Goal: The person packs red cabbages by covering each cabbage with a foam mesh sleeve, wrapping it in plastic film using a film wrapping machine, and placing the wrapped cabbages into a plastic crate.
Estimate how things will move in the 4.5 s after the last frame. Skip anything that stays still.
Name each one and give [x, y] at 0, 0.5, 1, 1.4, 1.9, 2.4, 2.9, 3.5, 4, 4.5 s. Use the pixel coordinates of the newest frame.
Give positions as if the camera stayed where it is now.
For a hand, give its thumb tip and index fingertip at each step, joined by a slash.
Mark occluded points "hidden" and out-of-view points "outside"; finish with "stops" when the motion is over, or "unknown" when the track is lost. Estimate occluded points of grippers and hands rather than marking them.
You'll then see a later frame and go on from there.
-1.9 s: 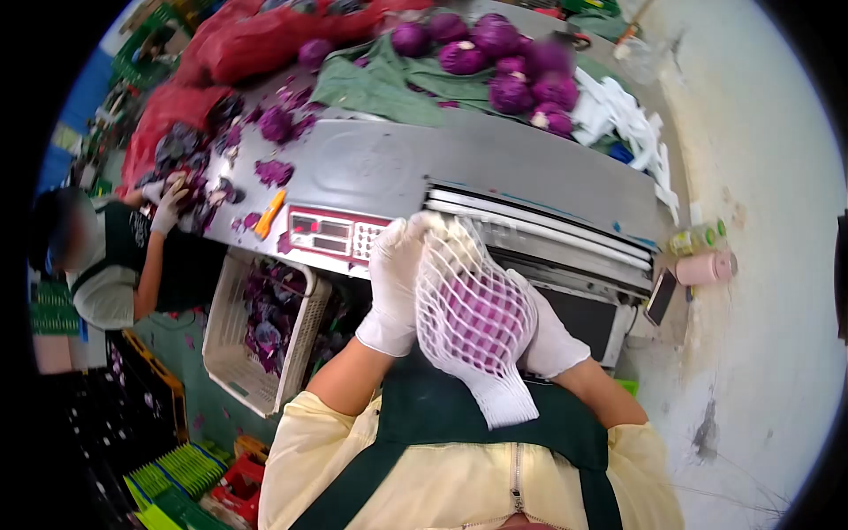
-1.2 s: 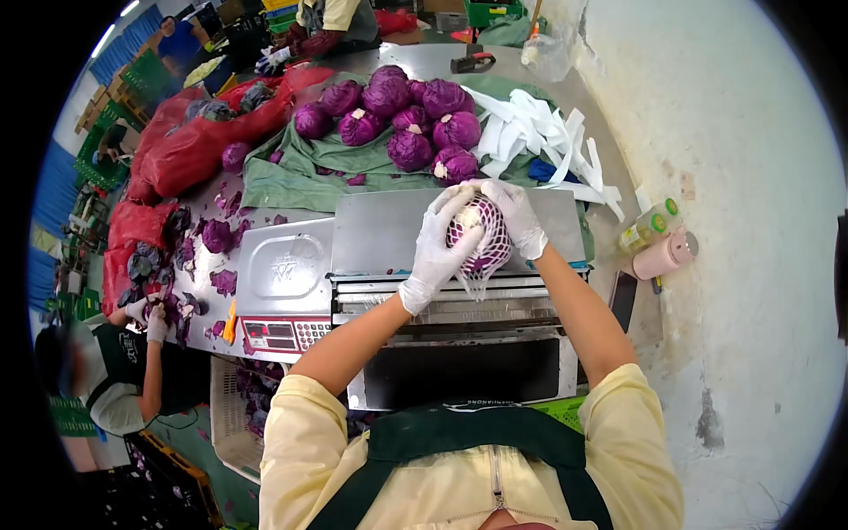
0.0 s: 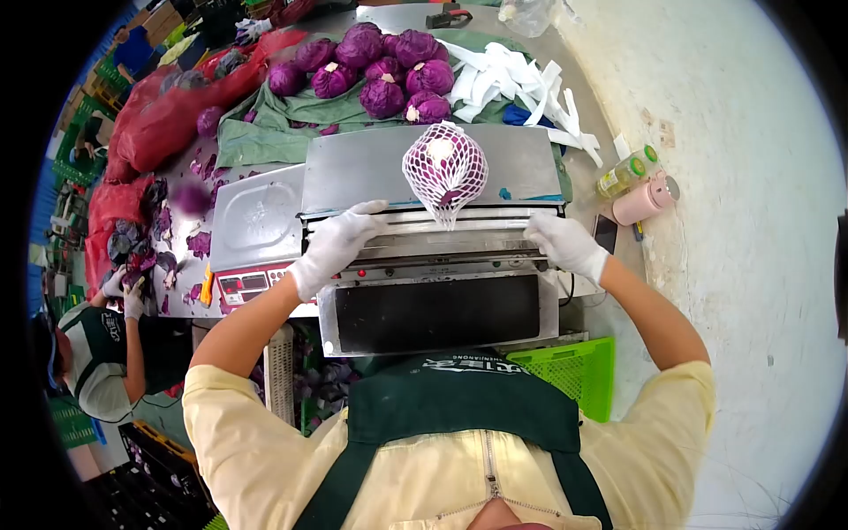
red cabbage: [445, 167] [445, 167] [444, 158] [464, 276] [467, 316] [467, 365] [437, 430] [550, 409] [592, 364] [583, 364]
white foam mesh sleeve: [445, 171] [445, 171] [444, 162] [464, 276] [467, 316] [467, 367] [438, 430] [550, 409] [592, 364] [583, 364]
clear plastic film: [448, 242] [446, 234] [444, 147] [452, 265] [463, 315] [466, 369] [432, 430] [553, 409] [592, 364] [583, 364]
left hand: [376, 234]/[386, 223] [371, 225]/[375, 226] [420, 191]/[433, 115] [440, 226]/[460, 264] [396, 349]/[400, 347] [425, 362]/[431, 367] [442, 369]/[454, 373] [518, 411]/[513, 375] [536, 301]/[530, 270] [435, 110]/[427, 80]
right hand: [535, 236]/[534, 229] [526, 230]/[521, 229] [497, 148]/[477, 113] [502, 297]/[474, 254] [528, 327]/[513, 323] [502, 360]/[500, 360] [423, 381]/[413, 389] [558, 412]/[554, 385] [586, 361]/[593, 368] [583, 395]/[588, 400]

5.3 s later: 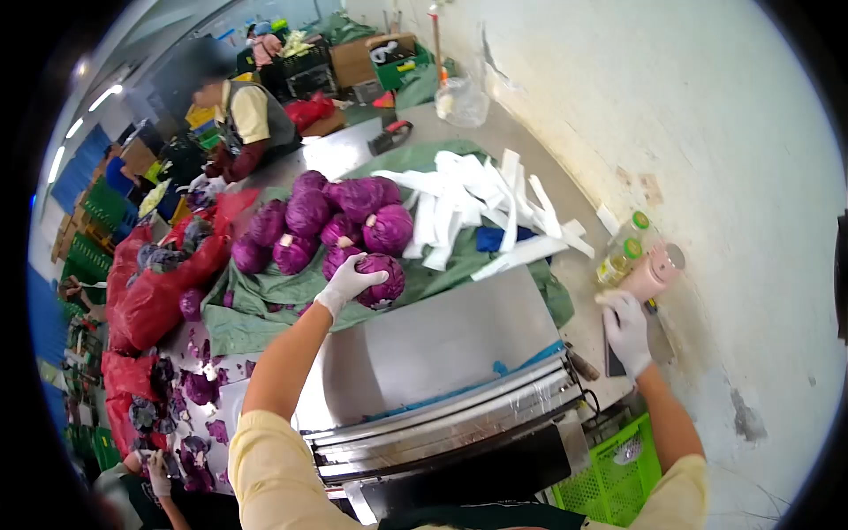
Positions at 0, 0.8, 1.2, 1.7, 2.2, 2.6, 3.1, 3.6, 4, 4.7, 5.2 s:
red cabbage: [379, 280] [251, 423] [262, 427] [261, 447] [261, 447] [261, 447] [277, 438] outside outside [404, 327] [427, 359]
white foam mesh sleeve: hidden [470, 246] [508, 445] [453, 516] outside [311, 486] [275, 426] outside outside [409, 332] [430, 364]
left hand: [383, 274]/[370, 255] [261, 429]/[237, 407] [261, 433]/[248, 424] [374, 527]/[372, 510] [322, 522]/[317, 520] [262, 494]/[264, 490] [267, 452]/[286, 446] [255, 510]/[284, 519] outside [358, 335]/[351, 306] [402, 331]/[407, 319]
right hand: [610, 311]/[602, 301] [483, 232]/[469, 223] [501, 449]/[503, 445] [407, 513]/[406, 514] [344, 513]/[336, 498] [299, 486]/[303, 475] [239, 417]/[243, 421] outside [463, 511]/[452, 510] [423, 281]/[399, 288] [436, 321]/[417, 318]

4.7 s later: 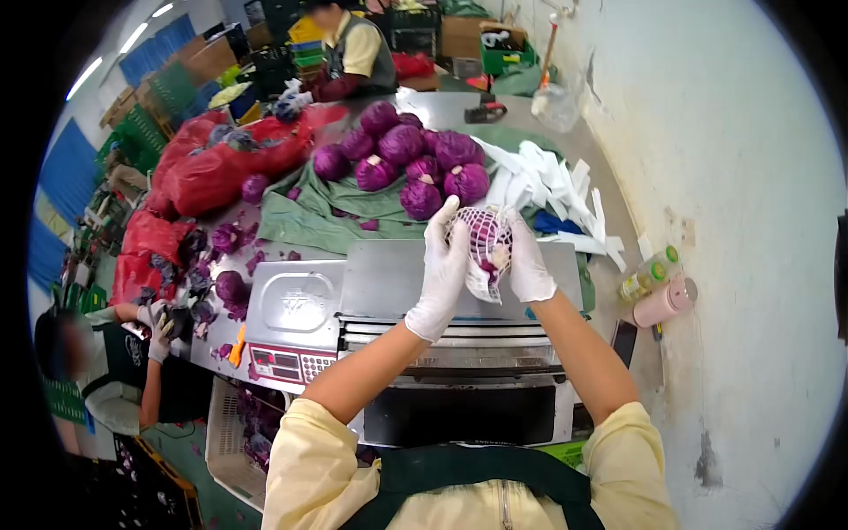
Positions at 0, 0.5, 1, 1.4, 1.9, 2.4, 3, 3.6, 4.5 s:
red cabbage: [482, 238] [480, 280] [476, 285] [476, 285] [476, 285] [489, 376] [490, 429] [490, 460] [407, 503]
white foam mesh sleeve: [482, 246] [479, 287] [476, 288] [476, 288] [476, 288] [490, 376] [490, 428] [490, 461] [407, 502]
clear plastic film: hidden [467, 352] [467, 352] [478, 355] [481, 279] [475, 377] [477, 429] [484, 461] [406, 501]
left hand: [458, 222]/[453, 205] [475, 245]/[477, 242] [419, 302]/[427, 266] [409, 342]/[435, 335] [439, 317]/[448, 236] [470, 331]/[496, 377] [417, 443]/[424, 442] [412, 449]/[421, 459] [378, 443]/[413, 471]
right hand: [509, 211]/[487, 212] [503, 248]/[485, 245] [550, 302]/[547, 272] [552, 343]/[551, 338] [547, 237]/[538, 222] [520, 398]/[501, 382] [533, 450]/[529, 429] [558, 446]/[550, 458] [427, 446]/[422, 455]

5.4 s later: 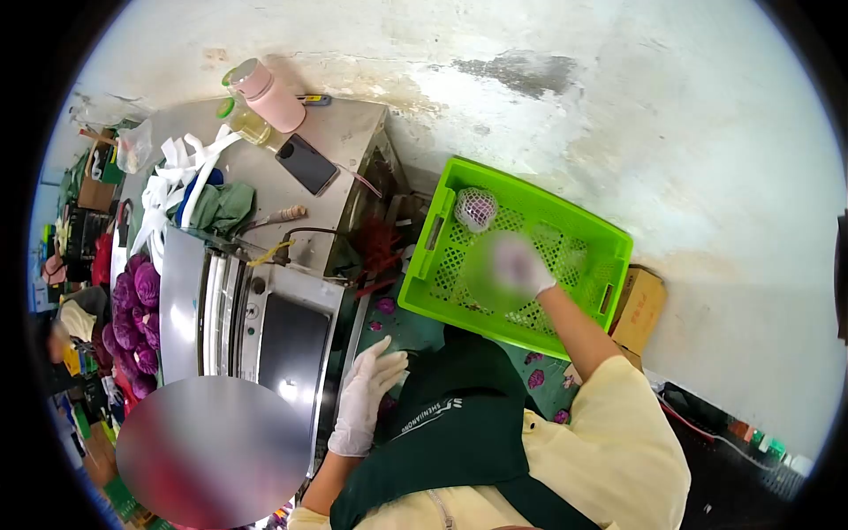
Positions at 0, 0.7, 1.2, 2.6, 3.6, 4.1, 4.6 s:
red cabbage: [506, 261] [468, 266] hidden hidden hidden hidden hidden
white foam mesh sleeve: [506, 261] [468, 266] hidden hidden hidden hidden hidden
clear plastic film: [506, 261] [468, 266] hidden hidden hidden hidden hidden
red cabbage: [125, 333] [125, 333] [125, 333] hidden [211, 470] stops
left hand: [373, 352]/[390, 340] [291, 427]/[281, 405] [154, 407]/[144, 415] unknown
right hand: [517, 241]/[504, 244] [371, 236]/[368, 214] [313, 248]/[327, 251] unknown

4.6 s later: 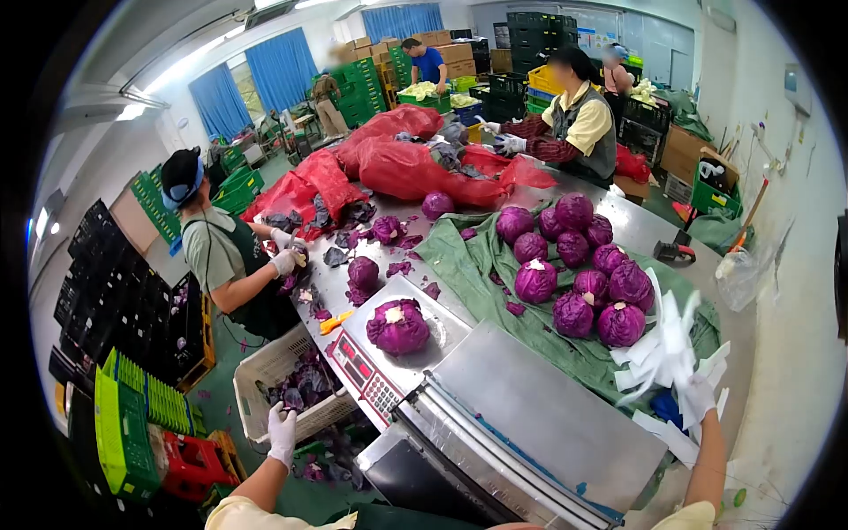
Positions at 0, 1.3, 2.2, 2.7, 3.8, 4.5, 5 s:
red cabbage: [398, 327] [398, 327] [398, 327] [398, 327] [398, 327] [336, 359] [295, 420]
white foam mesh sleeve: [678, 342] [717, 409] [425, 492] outside [388, 300] [341, 352] [309, 414]
left hand: [293, 412]/[281, 402] [298, 431]/[296, 425] [412, 503]/[420, 495] [409, 509]/[419, 492] [356, 287]/[358, 287] [333, 321]/[364, 335] [310, 372]/[333, 387]
right hand: [686, 388]/[687, 384] [739, 418]/[741, 419] [448, 516]/[466, 469] [413, 510]/[414, 507] [416, 300]/[423, 306] [367, 326]/[373, 330] [307, 401]/[318, 382]

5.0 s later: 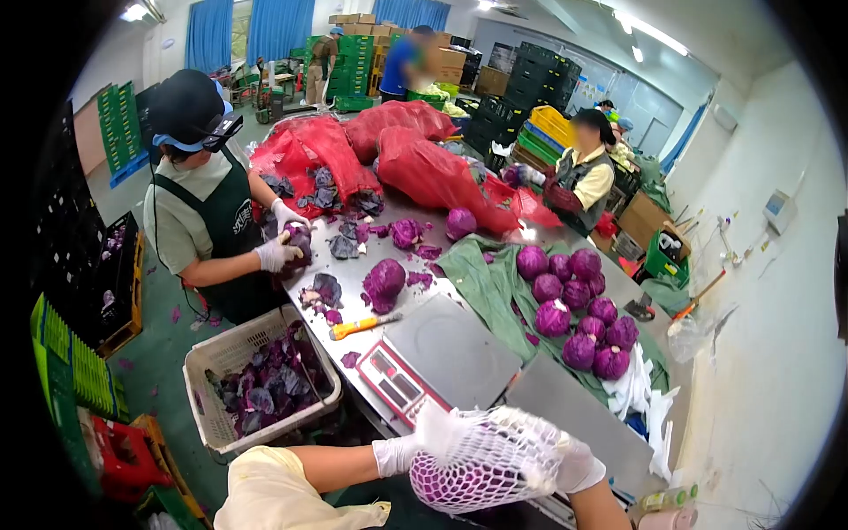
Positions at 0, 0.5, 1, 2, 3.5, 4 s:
red cabbage: [464, 470] [531, 528] [629, 471] [604, 423] [597, 442] [602, 445]
white foam mesh sleeve: [488, 460] [535, 526] [624, 466] [598, 427] [596, 445] [602, 445]
left hand: [463, 414]/[494, 426] [533, 472]/[553, 486] [612, 435]/[610, 404] [609, 381]/[609, 388] [613, 408]/[606, 413] [533, 430]/[555, 422]
right hand: [533, 447]/[497, 425] [566, 523]/[552, 515] [628, 484]/[633, 457] [621, 428]/[624, 424] [630, 429]/[613, 424] [635, 490]/[647, 470]

